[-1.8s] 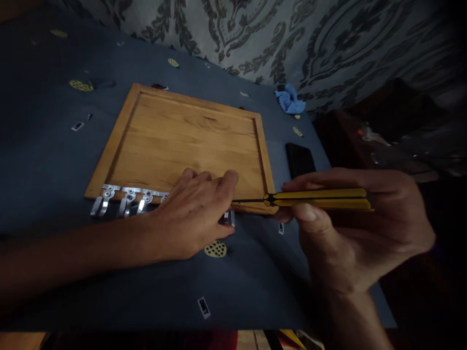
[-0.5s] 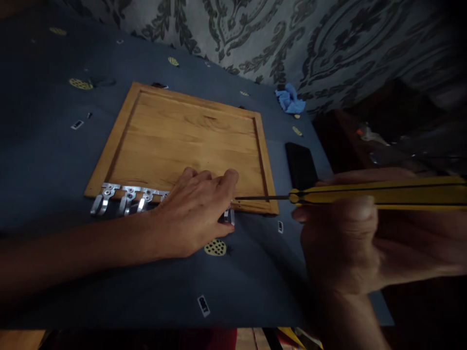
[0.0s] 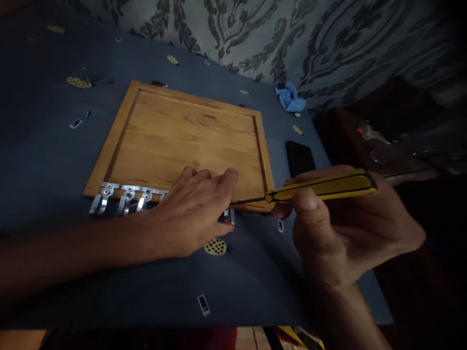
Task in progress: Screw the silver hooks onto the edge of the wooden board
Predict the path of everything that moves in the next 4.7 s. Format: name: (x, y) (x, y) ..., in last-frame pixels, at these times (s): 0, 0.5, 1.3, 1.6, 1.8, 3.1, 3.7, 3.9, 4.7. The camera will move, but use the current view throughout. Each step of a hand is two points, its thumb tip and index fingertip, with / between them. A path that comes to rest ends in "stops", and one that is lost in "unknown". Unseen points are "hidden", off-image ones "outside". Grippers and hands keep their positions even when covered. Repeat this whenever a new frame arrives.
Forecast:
yellow and black screwdriver: (305, 190) (300, 201) (299, 201) (297, 197) (299, 203) (295, 192) (296, 198) (297, 198) (320, 196)
right hand: (283, 187)/(293, 184) (271, 203)/(294, 180) (282, 202)/(300, 189) (288, 200)/(299, 179) (282, 207)/(305, 191) (279, 194)/(292, 183) (264, 196)/(291, 193) (269, 197)/(292, 192) (299, 191)/(302, 189)

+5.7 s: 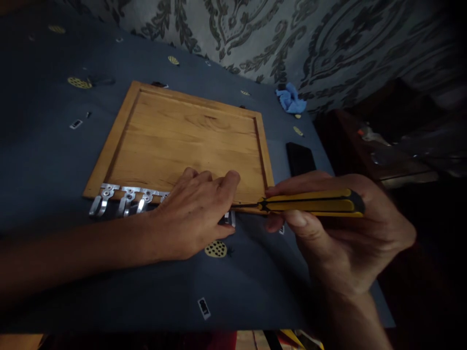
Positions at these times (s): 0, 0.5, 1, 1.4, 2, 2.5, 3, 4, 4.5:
yellow and black screwdriver: (298, 203) (298, 199) (301, 195) (303, 192) (297, 202) (334, 197) (304, 194) (299, 203) (311, 195)
right hand: (274, 207)/(286, 197) (276, 202)/(277, 187) unknown

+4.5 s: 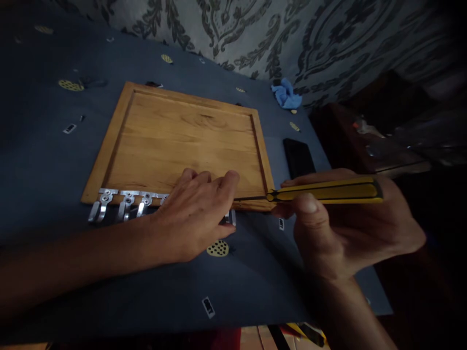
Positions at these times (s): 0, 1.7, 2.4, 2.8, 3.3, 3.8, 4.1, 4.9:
yellow and black screwdriver: (309, 193) hidden (300, 200) (299, 201) (312, 200) (302, 200) (297, 206) (292, 195)

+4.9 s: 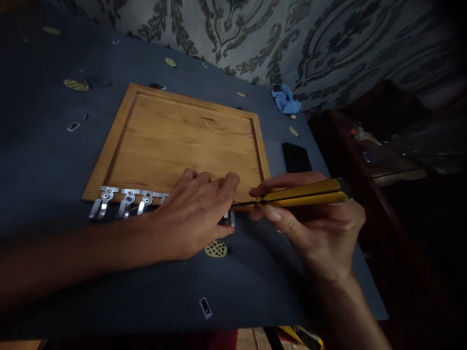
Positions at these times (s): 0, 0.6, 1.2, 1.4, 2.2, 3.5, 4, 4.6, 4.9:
yellow and black screwdriver: (290, 196) (292, 201) (345, 206) (311, 199) (298, 197) (293, 198) (301, 199) (293, 201) (293, 200)
right hand: (255, 204)/(259, 196) (253, 199)/(257, 201) (283, 195)/(284, 202) (269, 195)/(269, 198) (260, 195)/(259, 198) (249, 194)/(258, 206) (265, 194)/(264, 201) (251, 197)/(257, 206) (249, 199)/(258, 210)

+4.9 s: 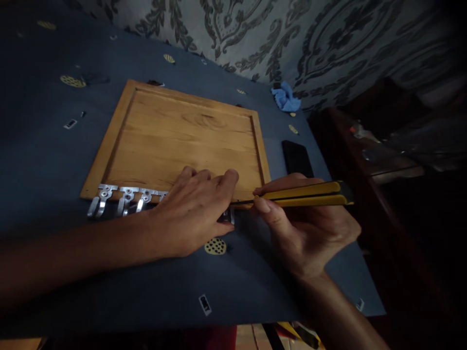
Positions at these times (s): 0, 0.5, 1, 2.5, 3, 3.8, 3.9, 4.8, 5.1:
yellow and black screwdriver: (293, 197) (314, 193) (302, 194) (299, 195) (293, 199) (292, 197) (292, 197) (293, 200) (293, 201)
right hand: (249, 196)/(258, 207) (281, 182)/(273, 190) (265, 188)/(262, 197) (265, 191)/(263, 201) (257, 200)/(257, 206) (248, 199)/(257, 207) (250, 199)/(256, 201) (256, 203)/(260, 203) (263, 203)/(262, 206)

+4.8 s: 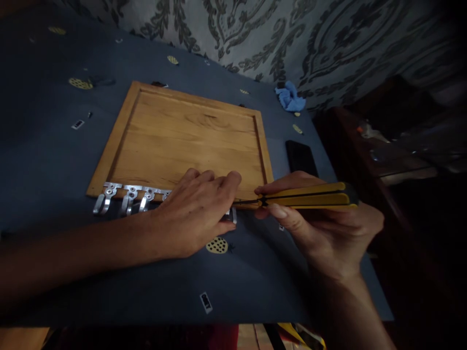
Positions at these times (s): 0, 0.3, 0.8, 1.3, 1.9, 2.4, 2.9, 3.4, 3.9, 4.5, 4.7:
yellow and black screwdriver: (296, 198) (296, 199) (311, 190) (294, 198) (286, 186) (280, 188) (279, 187) (314, 196) (296, 194) stops
right hand: (258, 202)/(262, 201) (265, 202)/(264, 205) (272, 190)/(268, 194) (258, 198)/(260, 201) (263, 191)/(263, 175) (259, 191)/(256, 187) (259, 191)/(257, 192) (279, 198)/(271, 196) (268, 199)/(262, 201) (266, 203)/(258, 206) (265, 199)/(262, 201)

